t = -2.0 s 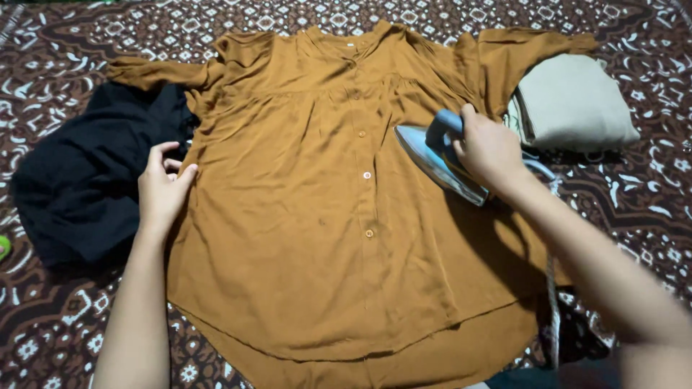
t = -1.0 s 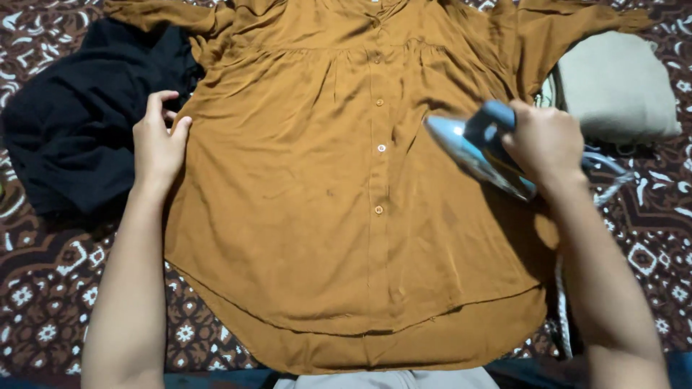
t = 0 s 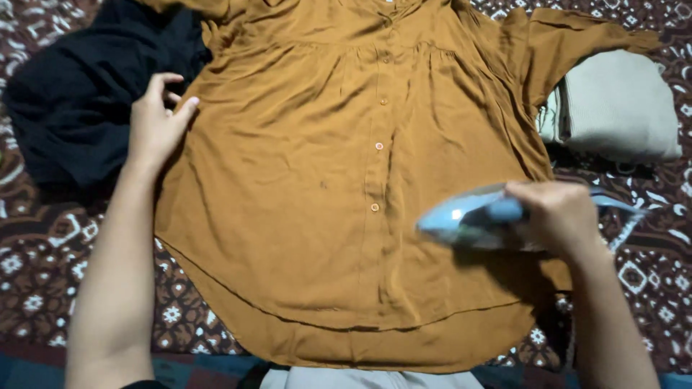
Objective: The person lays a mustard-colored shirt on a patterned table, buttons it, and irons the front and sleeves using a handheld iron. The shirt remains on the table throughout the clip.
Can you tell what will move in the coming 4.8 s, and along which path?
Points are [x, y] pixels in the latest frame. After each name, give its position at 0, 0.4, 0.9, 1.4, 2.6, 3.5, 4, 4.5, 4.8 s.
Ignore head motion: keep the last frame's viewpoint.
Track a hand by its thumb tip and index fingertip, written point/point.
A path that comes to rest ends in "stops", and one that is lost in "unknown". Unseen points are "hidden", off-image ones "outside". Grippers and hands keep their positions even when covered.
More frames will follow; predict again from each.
blue handheld iron: [492, 219] [485, 175] [485, 178] [494, 170] [522, 205] [485, 190] [459, 150] [447, 256] [430, 190]
left hand: [195, 101]/[181, 82] [210, 95]/[185, 76] [207, 37]/outside [307, 50]/outside [443, 324]/[466, 317] [427, 375]/[421, 372] [431, 388]/[427, 383] [243, 136]/[221, 122] [224, 126]/[178, 109]
right hand: [512, 206]/[513, 205] [501, 150]/[513, 155] [517, 142]/[518, 158] [514, 153]/[524, 147] [536, 189]/[548, 163] [496, 166]/[523, 124] [472, 120]/[492, 95] [463, 243]/[476, 195] [445, 164]/[464, 129]

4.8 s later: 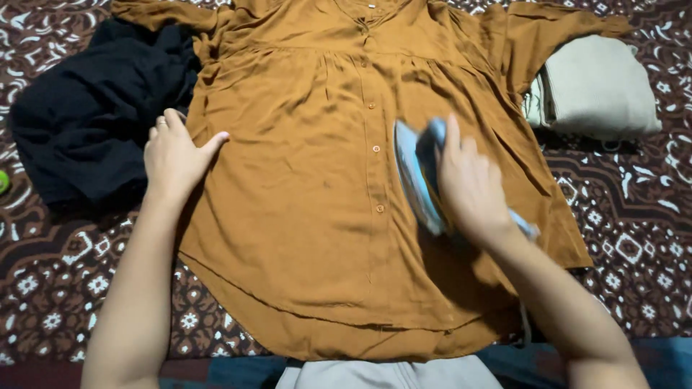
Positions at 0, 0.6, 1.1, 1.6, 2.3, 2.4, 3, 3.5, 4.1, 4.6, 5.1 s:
blue handheld iron: [428, 179] [426, 240] [425, 143] [477, 301] [464, 219] [466, 228] [460, 225] [465, 199] [466, 216] [458, 214] [451, 187]
mustard button-up shirt: [365, 173] [355, 179] stops
left hand: [224, 136]/[179, 123] [183, 129]/[165, 114] [199, 154]/[175, 115] [197, 168]/[190, 146] [195, 174]/[153, 152] [253, 188]/[232, 175] [392, 333]/[396, 330] [391, 354]/[385, 355] [380, 263]/[379, 245] [373, 245]/[365, 187] [373, 245]/[365, 187]
right hand: [440, 154]/[455, 119] [433, 225]/[446, 185] [442, 116]/[444, 102] [513, 298]/[490, 278] [505, 241]/[480, 218] [507, 243]/[485, 221] [466, 237]/[473, 214] [458, 196]/[481, 180] [476, 219]/[469, 194] [477, 212]/[468, 190] [457, 180]/[470, 160]

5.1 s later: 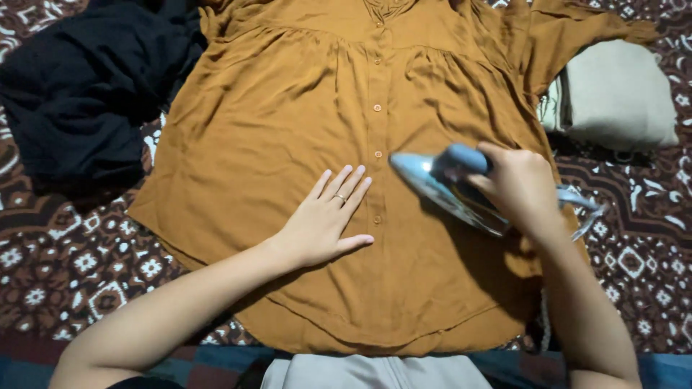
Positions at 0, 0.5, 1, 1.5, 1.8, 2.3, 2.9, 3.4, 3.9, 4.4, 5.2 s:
blue handheld iron: [456, 188] [461, 179] [466, 170] [462, 203] [463, 246] [461, 204] [471, 269] [464, 197] [456, 126] [470, 234] [454, 125]
left hand: [373, 242]/[369, 181] [373, 241]/[369, 180] [372, 241]/[367, 181] [372, 241]/[367, 181] [377, 243]/[383, 219] [373, 326]/[369, 322] [382, 319]/[379, 317] [386, 267]/[391, 212] [380, 282]/[392, 225] [384, 285]/[394, 237] [375, 321]/[406, 283]
right hand: [464, 181]/[479, 161] [466, 171]/[480, 140] [473, 164]/[482, 137] [487, 203]/[479, 183] [492, 264]/[471, 247] [485, 185]/[490, 188] [503, 295]/[481, 277] [487, 176]/[492, 171] [474, 113]/[477, 109] [494, 241]/[487, 230] [478, 108]/[483, 106]

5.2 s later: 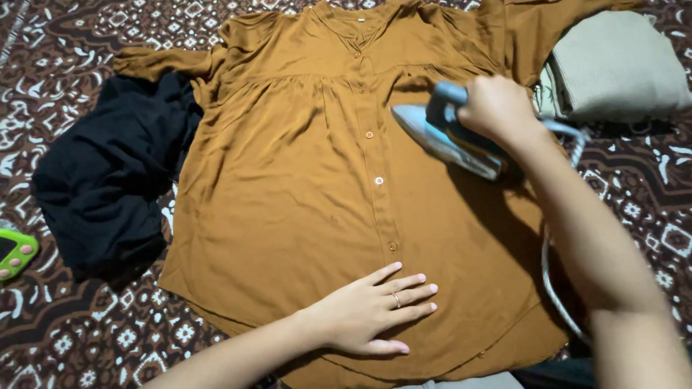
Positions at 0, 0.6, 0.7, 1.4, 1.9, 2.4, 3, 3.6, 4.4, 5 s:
blue handheld iron: [452, 133] [518, 220] [499, 185] [490, 241] [457, 152] [462, 114] [499, 291] [483, 149] [484, 127] [449, 106]
left hand: [407, 351]/[432, 305] [409, 352]/[435, 299] [409, 353]/[434, 299] [408, 352]/[426, 324] [407, 357]/[420, 334] [411, 354]/[422, 331] [407, 354]/[415, 350] [247, 168]/[249, 160] [216, 168]/[191, 160] [213, 167]/[196, 166]
right hand: [472, 113]/[477, 108] [543, 206]/[555, 193] [521, 169]/[533, 160] [521, 237]/[498, 223] [473, 123]/[483, 122] [481, 91]/[486, 86] [527, 307]/[517, 286] [497, 129]/[501, 116] [507, 108]/[513, 96] [472, 86]/[478, 76]

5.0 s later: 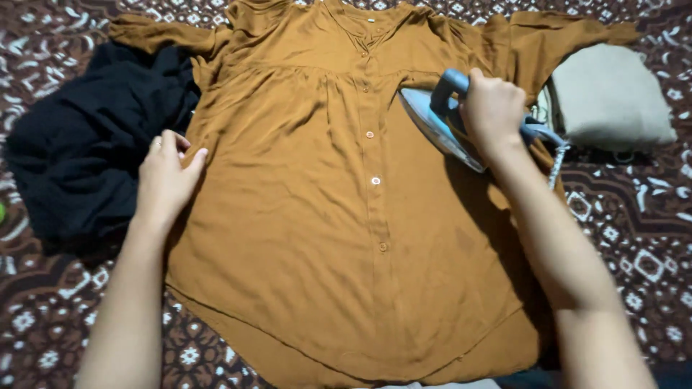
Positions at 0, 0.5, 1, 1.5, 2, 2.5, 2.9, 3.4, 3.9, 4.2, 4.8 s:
blue handheld iron: [448, 119] [478, 274] [450, 200] [458, 219] [486, 297] [452, 150] [468, 273] [488, 291] [432, 199] [477, 179] [506, 246]
right hand: [472, 102]/[478, 93] [513, 281]/[484, 269] [467, 183]/[477, 177] [482, 212]/[474, 206] [515, 298]/[503, 291] [479, 137]/[475, 127] [489, 285]/[479, 280] [514, 301]/[495, 263] [441, 171]/[434, 164] [492, 148]/[485, 137] [531, 226]/[515, 218]

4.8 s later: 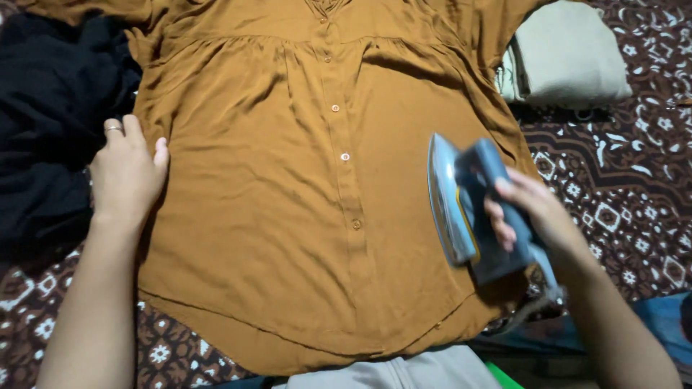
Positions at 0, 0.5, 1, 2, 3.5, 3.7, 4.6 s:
blue handheld iron: [474, 207] [437, 240] [408, 165] [419, 174] [426, 171] [444, 151] [411, 155]
left hand: [164, 141]/[136, 133] [165, 141]/[137, 134] [165, 146]/[135, 130] [164, 142]/[137, 134] [158, 143]/[135, 139] [149, 145]/[128, 136] [140, 144]/[117, 166]
right hand: [496, 185]/[481, 180] [457, 225]/[432, 206] [422, 134]/[407, 128] [434, 144]/[420, 140] [436, 142]/[420, 133] [458, 118]/[444, 112] [421, 120]/[407, 117]

